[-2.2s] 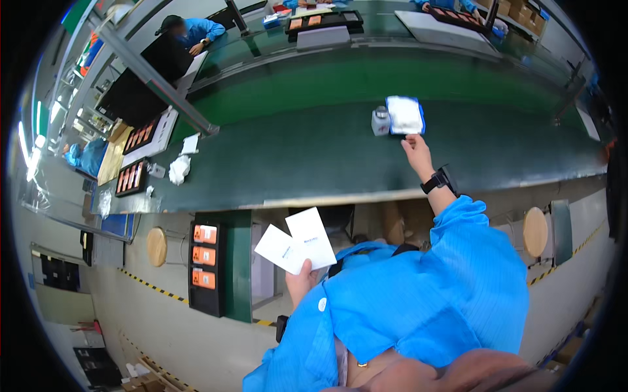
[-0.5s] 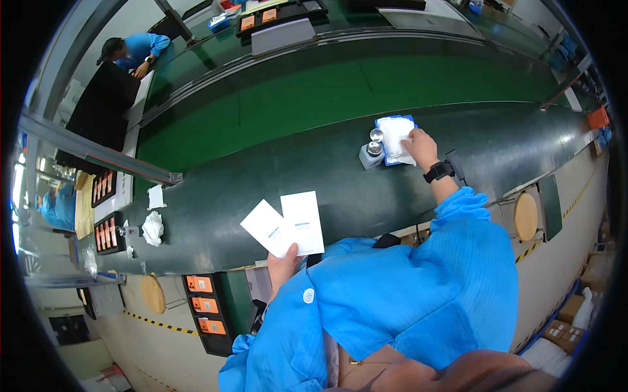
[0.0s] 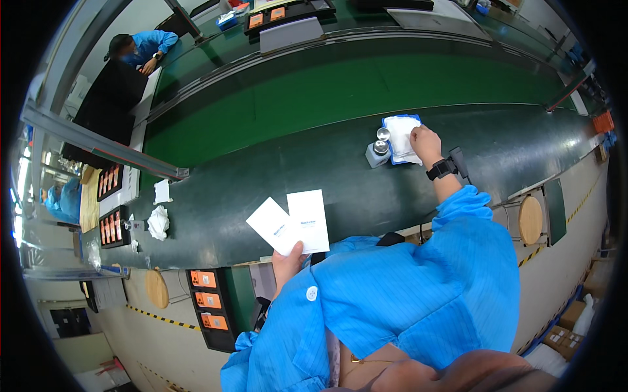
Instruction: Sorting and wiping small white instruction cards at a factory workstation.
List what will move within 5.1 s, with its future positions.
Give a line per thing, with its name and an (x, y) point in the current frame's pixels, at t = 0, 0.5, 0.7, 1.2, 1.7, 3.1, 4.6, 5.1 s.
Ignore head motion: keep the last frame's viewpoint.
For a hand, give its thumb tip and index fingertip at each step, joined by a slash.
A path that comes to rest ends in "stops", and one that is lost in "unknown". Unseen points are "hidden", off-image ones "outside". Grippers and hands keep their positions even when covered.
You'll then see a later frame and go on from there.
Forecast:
white instruction card: (308, 221) (308, 223) (308, 224) (308, 227) (308, 228) (305, 235) stops
white instruction card: (274, 225) (273, 227) (274, 228) (274, 231) (274, 232) (272, 240) stops
white cleaning wipe: hidden hidden hidden hidden (415, 123) (410, 132) (421, 104) (386, 142)
left hand: (298, 241)/(290, 230) (298, 243)/(290, 231) (298, 244)/(291, 231) (298, 246)/(291, 234) (299, 248)/(292, 236) (296, 254)/(288, 243) stops
right hand: (413, 133)/(415, 134) (412, 132)/(414, 133) (411, 130)/(414, 133) (408, 133)/(411, 135) (426, 112)/(425, 112) (415, 130)/(419, 122) (431, 98)/(426, 97) (385, 143)/(383, 138)

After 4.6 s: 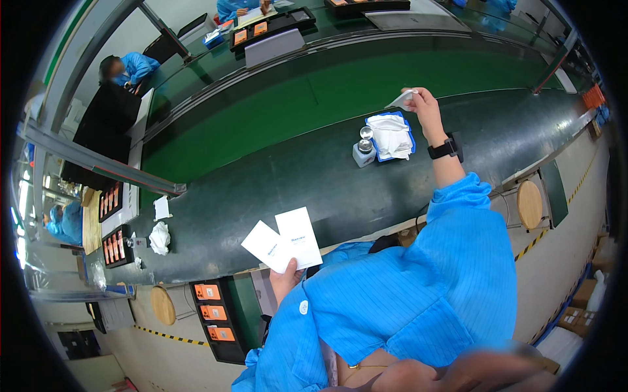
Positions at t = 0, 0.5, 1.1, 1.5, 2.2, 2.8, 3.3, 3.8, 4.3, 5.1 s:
white cleaning wipe: (400, 100) (371, 141) (369, 146) (366, 146) (367, 145) (366, 145) (367, 146) (366, 146) (377, 138) (370, 150)
right hand: (409, 93)/(405, 93) (370, 142)/(368, 137) (370, 142)/(368, 133) (367, 149)/(368, 145) (369, 142)/(370, 143) (370, 143)/(371, 143) (370, 144)/(371, 145) (369, 144)/(370, 144) (376, 130)/(376, 125) (373, 148)/(370, 142)

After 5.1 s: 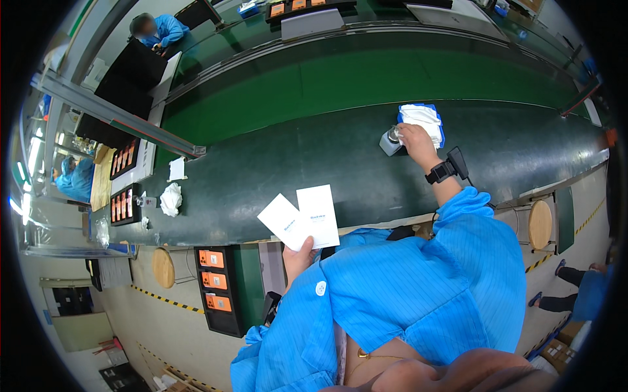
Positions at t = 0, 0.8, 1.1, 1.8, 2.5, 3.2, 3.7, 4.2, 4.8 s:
white instruction card: (318, 217) (319, 215) (317, 215) (310, 214) (312, 214) (322, 207) (324, 199) stops
white instruction card: (286, 221) (284, 221) (281, 222) (271, 224) (273, 224) (291, 212) (302, 204) stops
white cleaning wipe: (399, 138) (389, 155) (347, 190) (325, 201) (326, 198) (343, 179) (343, 186) (336, 194) (338, 199)
left hand: (309, 236)/(302, 225) (310, 235)/(302, 226) (307, 235)/(300, 226) (301, 237)/(294, 227) (305, 239)/(297, 227) (314, 224)/(311, 218) (321, 220)/(298, 208) (343, 221)/(331, 202) unknown
right hand: (403, 136)/(401, 130) (388, 148)/(386, 139) (355, 192)/(348, 183) (331, 204)/(323, 201) (332, 204)/(325, 202) (344, 177)/(341, 173) (343, 185)/(341, 182) (337, 194)/(333, 190) (342, 198)/(337, 196)

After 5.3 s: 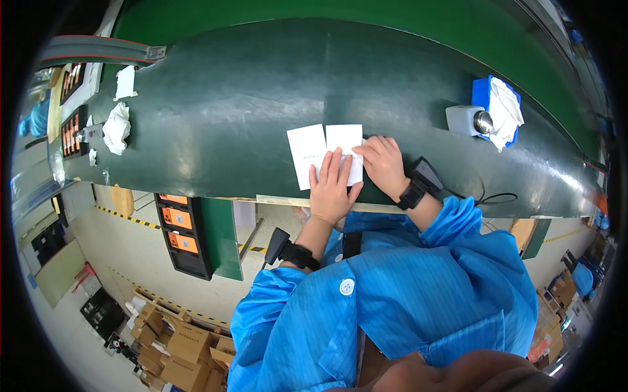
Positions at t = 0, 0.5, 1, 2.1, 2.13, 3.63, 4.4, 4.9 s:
white cleaning wipe: (360, 148) (358, 148) (371, 141) (355, 148) (356, 150) (352, 147) (356, 151) (357, 151)
right hand: (364, 155)/(359, 151) (362, 150)/(357, 146) (370, 145)/(369, 140) (362, 149)/(356, 145) (361, 149)/(355, 145) (351, 147)/(352, 144) (355, 150)/(357, 146) (356, 149)/(360, 146)

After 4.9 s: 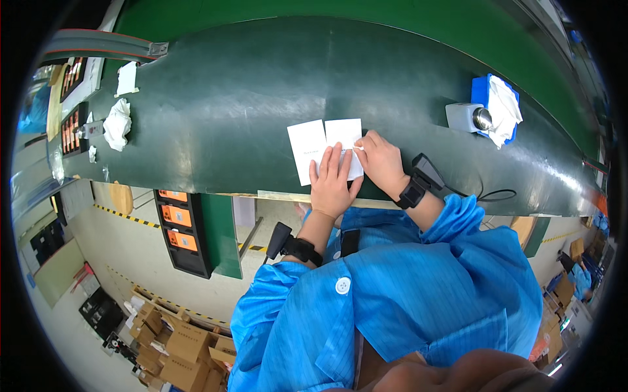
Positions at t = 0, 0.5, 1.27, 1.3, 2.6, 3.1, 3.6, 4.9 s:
white cleaning wipe: (358, 147) (391, 130) (311, 128) (312, 128) (314, 128) (316, 139) (365, 109) (378, 146)
right hand: (357, 145)/(361, 143) (390, 121)/(393, 117) (315, 130)/(315, 129) (315, 130)/(315, 129) (314, 128)/(313, 128) (315, 137)/(316, 137) (364, 109)/(365, 104) (375, 147)/(376, 143)

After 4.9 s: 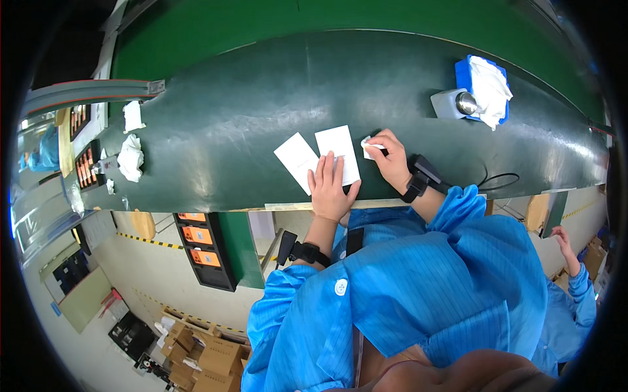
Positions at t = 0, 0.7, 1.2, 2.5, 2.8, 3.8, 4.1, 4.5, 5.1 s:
white instruction card: (338, 156) (338, 156) (338, 156) (329, 152) (331, 152) (345, 133) (402, 219) (400, 263) (398, 323)
white cleaning wipe: (370, 148) (427, 174) (444, 183) (454, 141) (487, 112) hidden hidden hidden hidden
left hand: (356, 181)/(340, 157) (337, 175)/(324, 153) (329, 170)/(318, 149) (320, 155)/(297, 126) (326, 156)/(309, 119) (334, 151)/(329, 117) (347, 158)/(346, 125) (358, 166)/(359, 133) (308, 195)/(296, 164)
right hand: (367, 149)/(368, 144) (427, 171)/(427, 166) (445, 180)/(445, 175) (466, 132)/(466, 127) (491, 101)/(493, 100) (379, 171)/(376, 157) (388, 198)/(382, 188) (390, 241)/(389, 226) (392, 298)/(390, 289)

